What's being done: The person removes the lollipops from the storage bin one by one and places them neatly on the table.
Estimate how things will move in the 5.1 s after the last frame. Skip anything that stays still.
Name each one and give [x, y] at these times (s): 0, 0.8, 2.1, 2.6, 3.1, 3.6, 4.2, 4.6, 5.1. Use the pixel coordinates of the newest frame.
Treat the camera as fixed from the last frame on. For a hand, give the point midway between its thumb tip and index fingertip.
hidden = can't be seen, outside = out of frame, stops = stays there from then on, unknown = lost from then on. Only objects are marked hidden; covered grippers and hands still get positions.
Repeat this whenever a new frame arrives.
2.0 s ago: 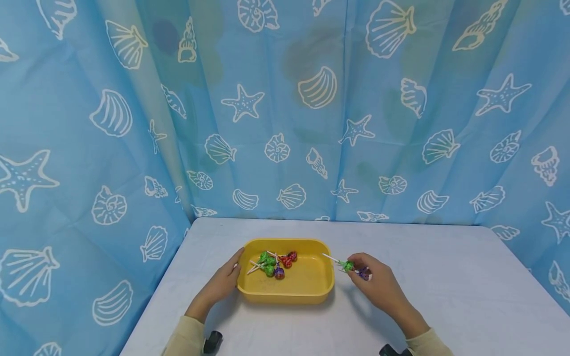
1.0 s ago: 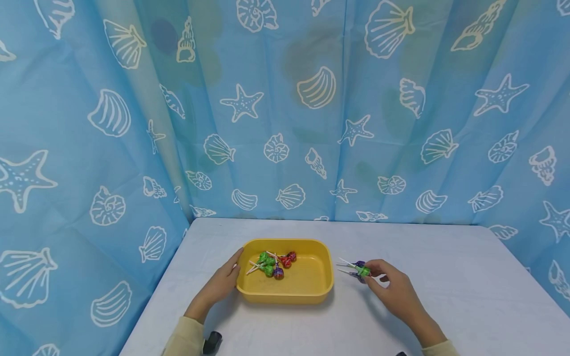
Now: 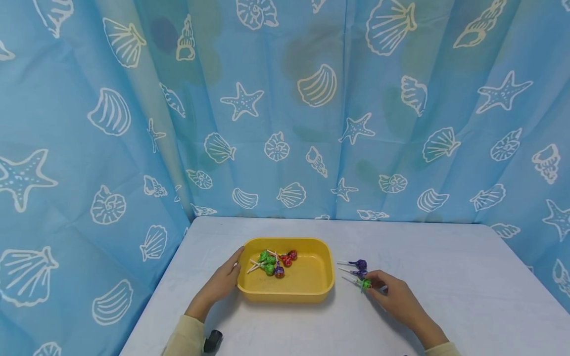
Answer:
right hand: [367, 280] [366, 283] [344, 266] [330, 264] [314, 263] [308, 260] [298, 260] [294, 259] [292, 260]

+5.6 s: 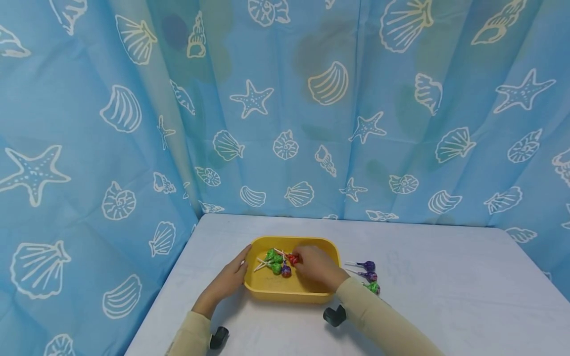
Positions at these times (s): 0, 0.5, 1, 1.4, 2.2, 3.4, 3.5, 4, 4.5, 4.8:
bright red lollipop: [292, 259] [291, 260] [292, 261] [297, 258] [306, 256] [338, 260] [341, 261] [347, 268] [355, 276] [360, 281]
right hand: [297, 259] [297, 262] [298, 261] [302, 259] [311, 256] [341, 259] [343, 259] [351, 266] [359, 273] [362, 277]

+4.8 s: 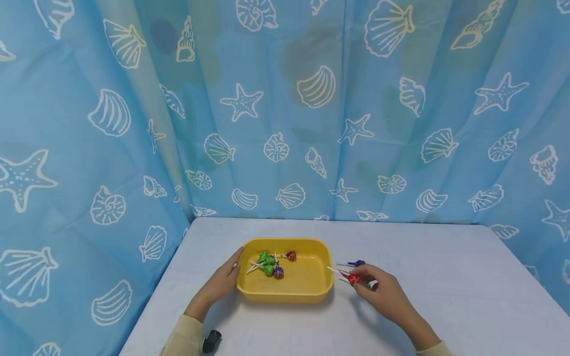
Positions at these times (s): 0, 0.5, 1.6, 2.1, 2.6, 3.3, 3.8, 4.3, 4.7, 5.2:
bright red lollipop: [352, 279] [360, 286] [362, 296] stops
right hand: [353, 275] [361, 282] [366, 293] [366, 290] [356, 281] [335, 269] [321, 261] [312, 256] [309, 255] [303, 255]

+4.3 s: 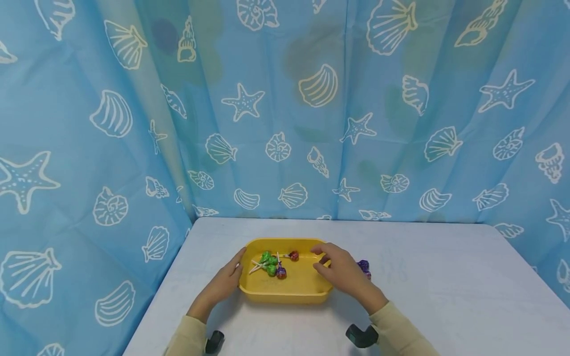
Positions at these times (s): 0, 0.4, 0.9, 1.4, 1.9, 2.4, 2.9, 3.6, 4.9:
dark red lollipop with yellow stick: [292, 255] [292, 255] [292, 255] [292, 255] [292, 255] [292, 255] [294, 258] [298, 261] [305, 256]
right hand: [315, 256] [311, 255] [305, 255] [302, 255] [300, 255] [298, 255] [298, 257] [302, 260] [306, 255]

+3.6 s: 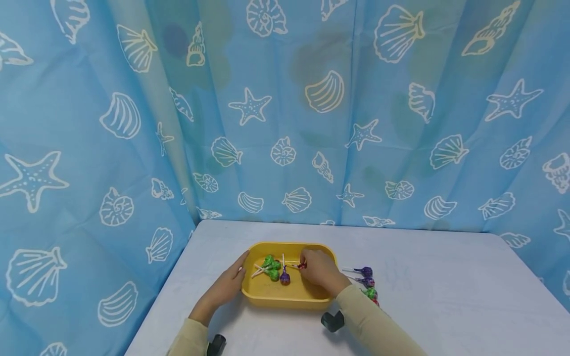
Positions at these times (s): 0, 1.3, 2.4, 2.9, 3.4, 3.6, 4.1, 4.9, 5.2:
dark red lollipop with yellow stick: [301, 266] [308, 261] [317, 263] [324, 267] [333, 271] [337, 273] [349, 281] [360, 290] [363, 296]
right hand: [305, 266] [309, 260] [318, 261] [325, 266] [334, 269] [337, 271] [349, 278] [359, 287] [362, 292]

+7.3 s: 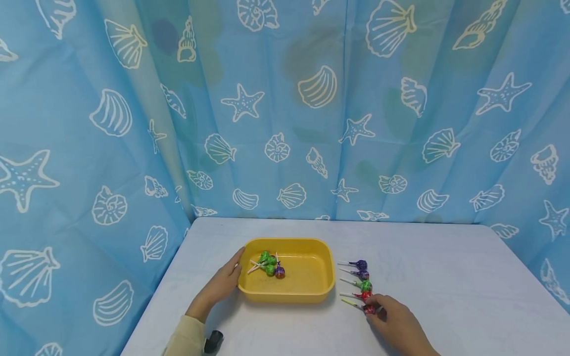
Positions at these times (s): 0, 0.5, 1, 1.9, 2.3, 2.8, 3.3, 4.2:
right hand: [366, 306] [371, 303] [362, 293] [326, 273] [309, 269] [298, 267] [293, 267] [283, 270]

